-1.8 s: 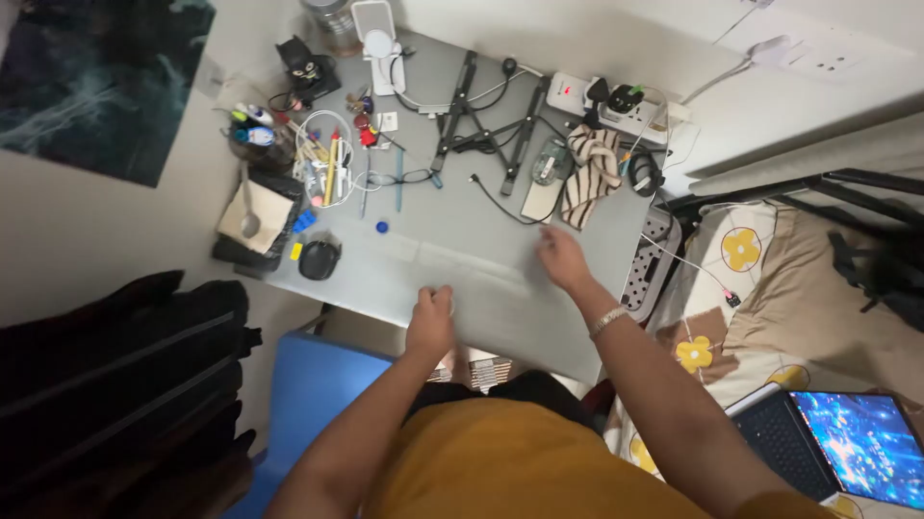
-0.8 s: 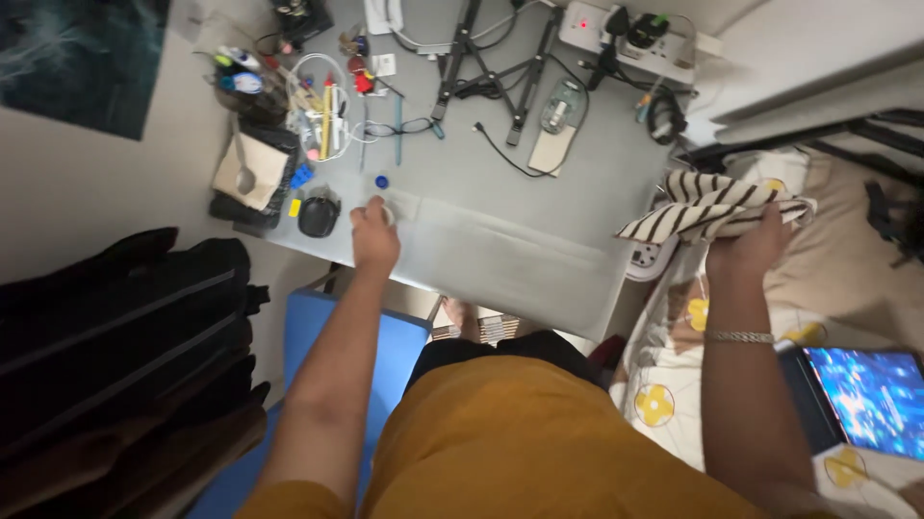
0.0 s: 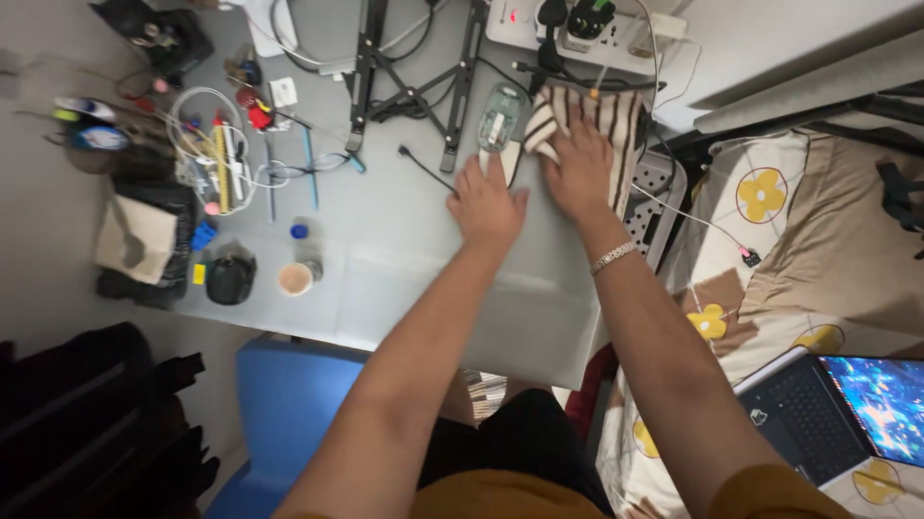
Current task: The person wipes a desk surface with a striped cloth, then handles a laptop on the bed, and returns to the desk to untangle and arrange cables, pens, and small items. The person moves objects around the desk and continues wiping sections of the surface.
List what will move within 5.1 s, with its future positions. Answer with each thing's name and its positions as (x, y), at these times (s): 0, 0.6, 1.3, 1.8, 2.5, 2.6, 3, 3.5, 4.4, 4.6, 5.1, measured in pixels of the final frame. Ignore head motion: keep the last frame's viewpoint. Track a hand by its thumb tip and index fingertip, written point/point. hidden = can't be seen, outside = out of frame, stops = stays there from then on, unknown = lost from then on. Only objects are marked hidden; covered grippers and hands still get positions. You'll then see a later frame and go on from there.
striped cloth: (589, 130) (578, 218) (567, 150) (573, 214) (588, 202) (568, 244) (641, 268) (874, 309) (603, 306) (558, 265) (512, 308)
transparent computer mouse: (500, 118) (484, 102) stops
beige rectangular pad: (505, 161) (472, 150) (455, 165) stops
thin black cable: (433, 173) (486, 159) (464, 183) stops
left hand: (525, 196)/(494, 154) (477, 179)/(461, 147) (503, 248)/(474, 214) (499, 307)/(473, 220) (502, 309)/(473, 221) (504, 308)/(472, 222) (504, 312)/(477, 222) (802, 351)/(771, 310) (584, 239)/(604, 242) (499, 236)/(503, 230) (374, 217)/(370, 213)
right hand: (543, 156)/(550, 124) (561, 257)/(546, 248) (544, 163)/(526, 143) (597, 183)/(574, 161) (554, 189)/(557, 170) (518, 257)/(501, 248) (629, 249)/(666, 281) (830, 308)/(817, 309) (603, 281)/(598, 250) (574, 261)/(584, 245) (509, 291)/(524, 275)

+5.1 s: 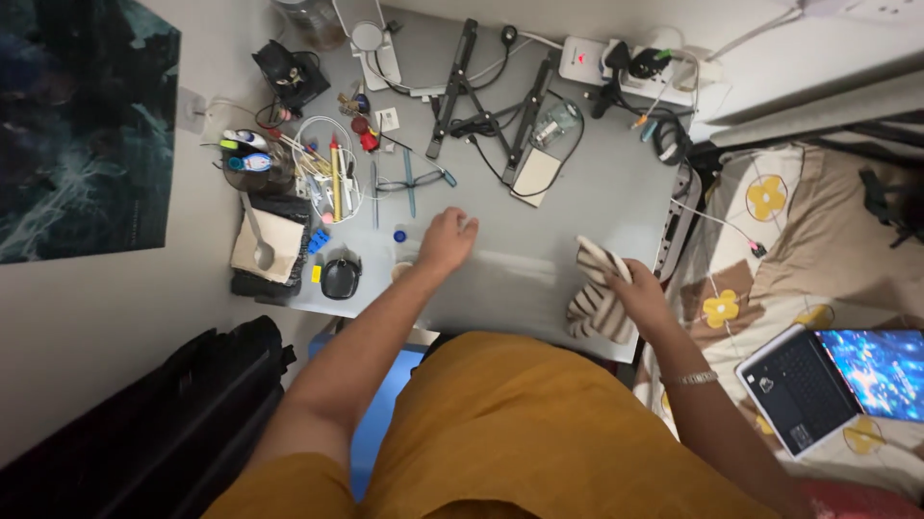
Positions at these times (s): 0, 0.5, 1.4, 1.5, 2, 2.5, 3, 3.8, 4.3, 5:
striped cloth: (599, 293) (580, 265) (732, 359) (777, 378) (854, 416) (837, 408) (844, 412) stops
left hand: (476, 221)/(466, 218) (546, 221)/(538, 210) (759, 369)/(743, 338) (802, 385)/(784, 355) (862, 425)/(858, 401) (843, 416)/(837, 389) (853, 421)/(842, 394) stops
right hand: (604, 278)/(610, 266) (585, 244)/(597, 224) (756, 347)/(751, 337) (786, 366)/(781, 359) (816, 398)/(839, 401) (821, 386)/(844, 395) (823, 389)/(851, 398) (868, 390)/(907, 400) stops

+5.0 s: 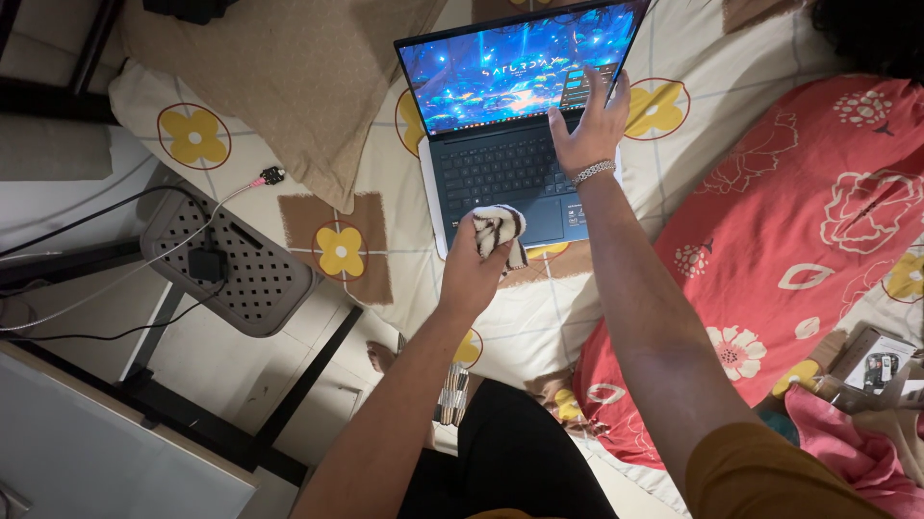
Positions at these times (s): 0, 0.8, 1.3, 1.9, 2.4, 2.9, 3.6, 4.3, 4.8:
striped cloth: (500, 234) (482, 240) (358, 353) outside outside outside outside outside outside
left hand: (506, 241)/(489, 214) (494, 244)/(462, 217) (336, 325)/(321, 285) outside/(69, 506) outside outside outside outside outside
right hand: (554, 108)/(587, 69) (540, 167)/(546, 157) (366, 333)/(364, 267) (119, 510)/(115, 488) outside outside outside outside outside

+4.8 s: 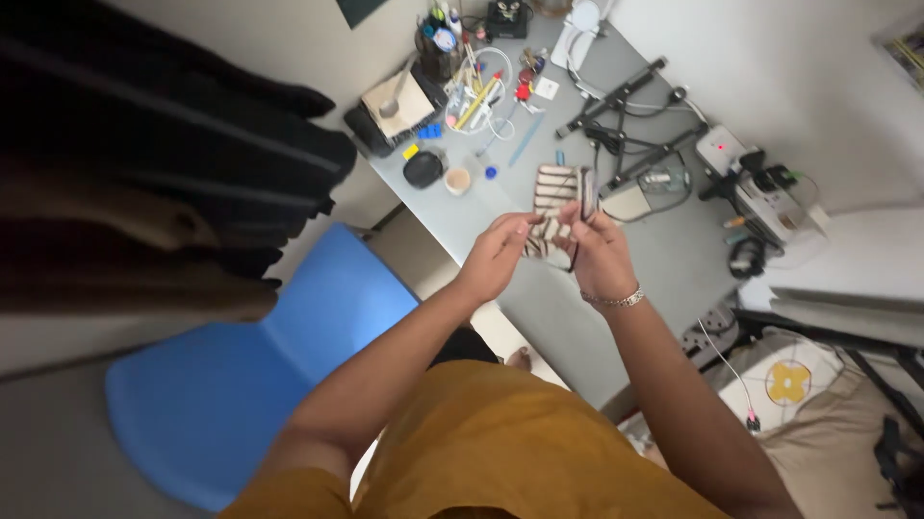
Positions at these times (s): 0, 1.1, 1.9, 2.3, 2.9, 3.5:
eyeglasses: (566, 231) (313, 252) (434, 20) (414, 33) hidden hidden
yellow pencil with red tip: (478, 99) (478, 99) (478, 99) (478, 99) (482, 118) (486, 140)
left hand: (522, 225)/(538, 217) (315, 247)/(331, 232) (370, 139)/(386, 143) (348, 206)/(361, 205) (370, 185)/(381, 190) (380, 190)/(389, 197)
right hand: (572, 221)/(574, 227) (332, 275)/(340, 235) (457, 38)/(431, 15) (451, 38)/(421, 37) (445, 98)/(456, 70) (487, 111)/(489, 103)

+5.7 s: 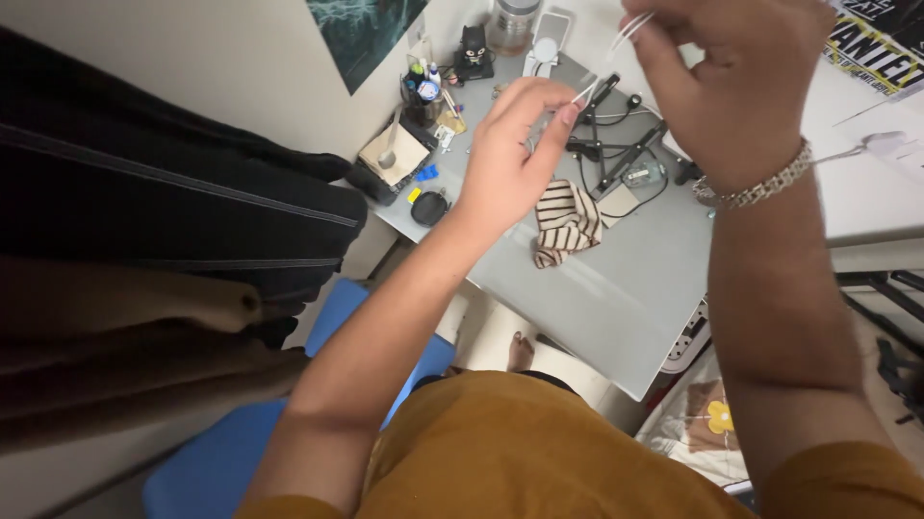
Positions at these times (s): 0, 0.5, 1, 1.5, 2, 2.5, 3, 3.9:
white wired earphones: (606, 61) (794, 127) (861, 174) (847, 214) (788, 235) (718, 253) (690, 256) (686, 268)
left hand: (570, 110)/(578, 103) (696, 138)/(692, 142) (714, 190)/(694, 210) (716, 269)/(732, 266) (700, 232)/(712, 231) (680, 232)/(712, 217) (678, 247)/(642, 229) (673, 266)/(656, 240)
right hand: (642, 18)/(635, 19) outside/(888, 33) outside outside (768, 183)/(750, 184) (686, 242)/(684, 212) (674, 237)/(666, 231) (676, 250)/(666, 244)

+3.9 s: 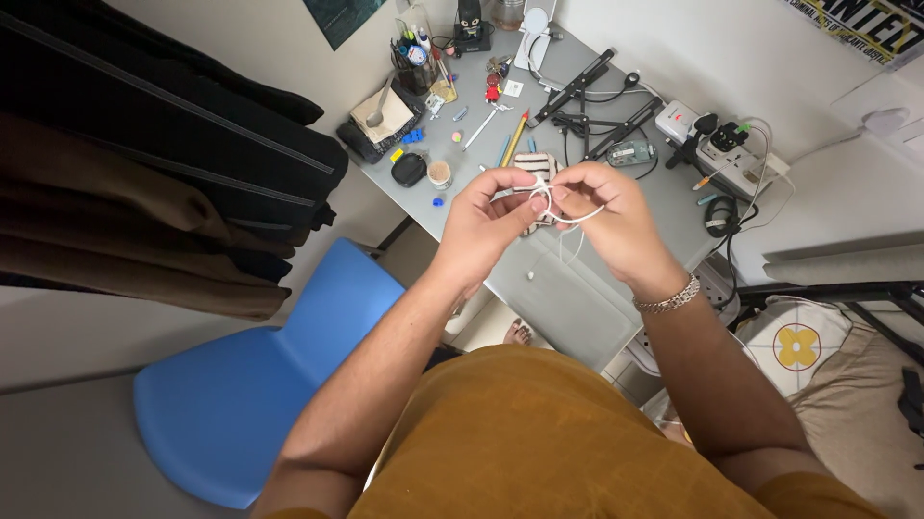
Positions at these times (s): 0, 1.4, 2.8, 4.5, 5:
white wired earphones: (549, 202) (454, 155) (505, 95) (580, 143) (566, 147)
left hand: (543, 202)/(535, 179) (425, 119)/(430, 115) (456, 107)/(470, 121) unknown
right hand: (553, 190)/(550, 187) (503, 126)/(517, 110) (591, 65)/(589, 92) (589, 241)/(559, 251) (571, 237)/(572, 257)

